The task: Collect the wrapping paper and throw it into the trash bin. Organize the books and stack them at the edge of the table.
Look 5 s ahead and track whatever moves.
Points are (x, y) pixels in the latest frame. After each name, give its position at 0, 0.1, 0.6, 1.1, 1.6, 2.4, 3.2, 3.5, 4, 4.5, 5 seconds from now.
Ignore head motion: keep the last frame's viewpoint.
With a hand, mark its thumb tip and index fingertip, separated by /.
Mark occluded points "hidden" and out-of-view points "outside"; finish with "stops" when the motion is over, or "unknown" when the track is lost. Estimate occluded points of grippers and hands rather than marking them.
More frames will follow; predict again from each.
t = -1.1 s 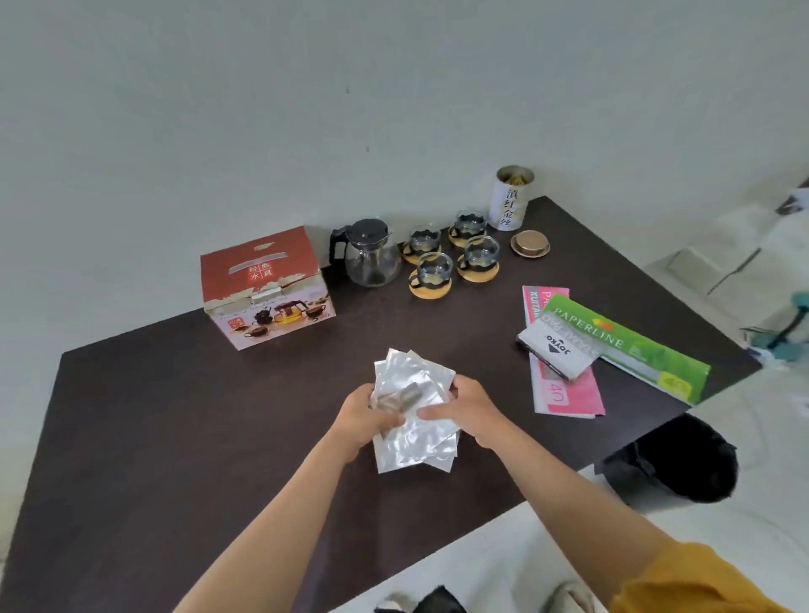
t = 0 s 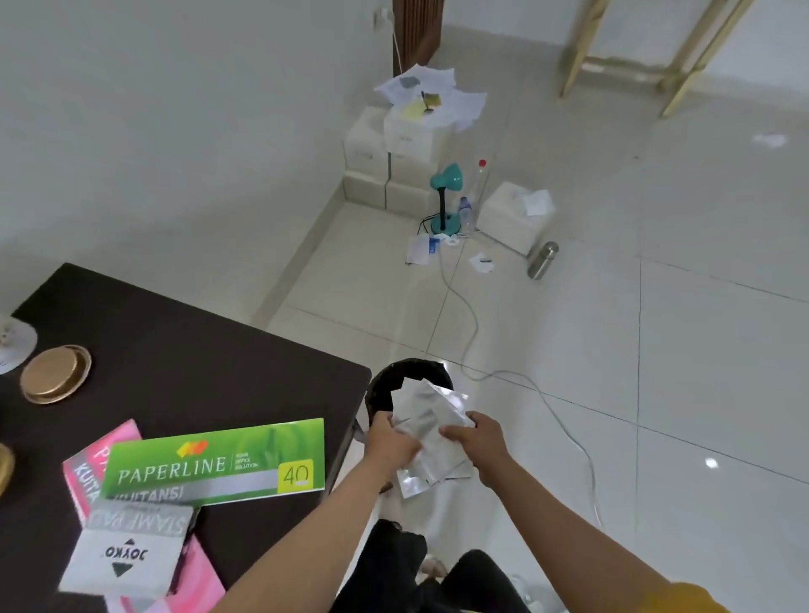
silver foil wrappers: (431, 432) (429, 424) (426, 384) (421, 376) hidden hidden hidden hidden hidden hidden hidden
green Paperline receipt book: (215, 464) (215, 464) (215, 464) (215, 464) (232, 459) (200, 492) (147, 538) (145, 540) (139, 546) (133, 562) (128, 567)
pink receipt book: (145, 537) (145, 537) (145, 537) (145, 537) (145, 537) (176, 560) (113, 586) (57, 492) hidden hidden hidden
grey Joyko stamp pad box: (129, 549) (129, 549) (129, 549) (129, 549) (129, 549) (129, 549) (129, 549) (129, 549) (129, 549) (63, 552) (89, 490)
left hand: (415, 445)/(400, 420) (414, 437)/(401, 412) (431, 395)/(402, 394) (414, 402)/(396, 403) (262, 501)/(251, 501) (189, 595)/outside outside outside outside (117, 609)/outside (75, 553)/(63, 522)
right hand: (441, 435)/(447, 428) (438, 427)/(444, 422) (430, 384)/(440, 394) (432, 376)/(428, 383) (282, 451)/(275, 426) (186, 551)/(205, 486) (178, 579)/(174, 547) (188, 579)/(169, 533) (185, 579)/(160, 525) (103, 558)/(103, 499) (120, 541)/(118, 502)

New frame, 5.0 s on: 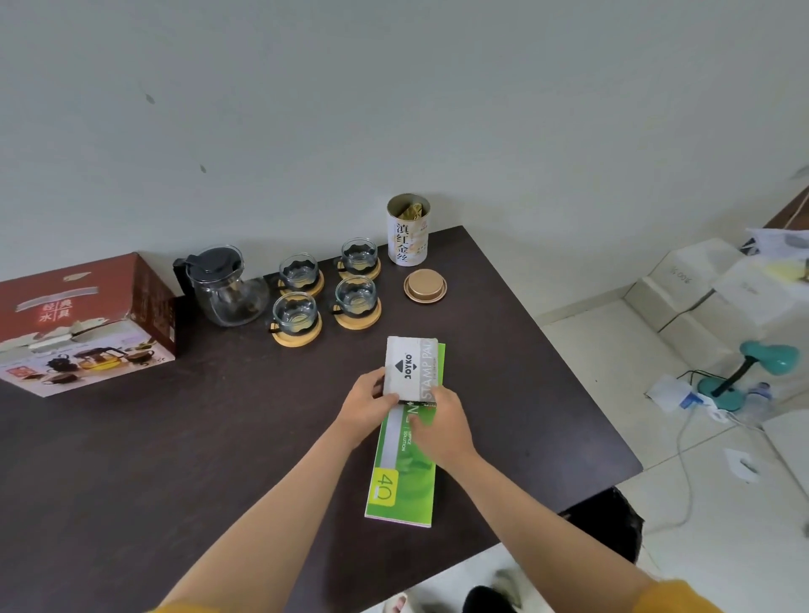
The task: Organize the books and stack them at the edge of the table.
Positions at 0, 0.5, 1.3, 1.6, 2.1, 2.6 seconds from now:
green Paperline receipt book: (407, 436) (408, 435) (409, 436) (434, 413) (500, 319) (487, 276)
grey Joyko stamp pad box: (411, 369) (415, 364) (416, 367) (431, 347) (472, 273) (451, 242)
left hand: (393, 399)/(405, 377) (396, 385)/(400, 372) (401, 377)/(398, 380) (419, 360)/(419, 365) (478, 286)/(474, 286) (466, 254)/(459, 242)
right hand: (413, 416)/(421, 391) (431, 383)/(433, 392) (429, 382)/(426, 385) (451, 364)/(443, 360) (496, 280)/(488, 280) (475, 241)/(473, 248)

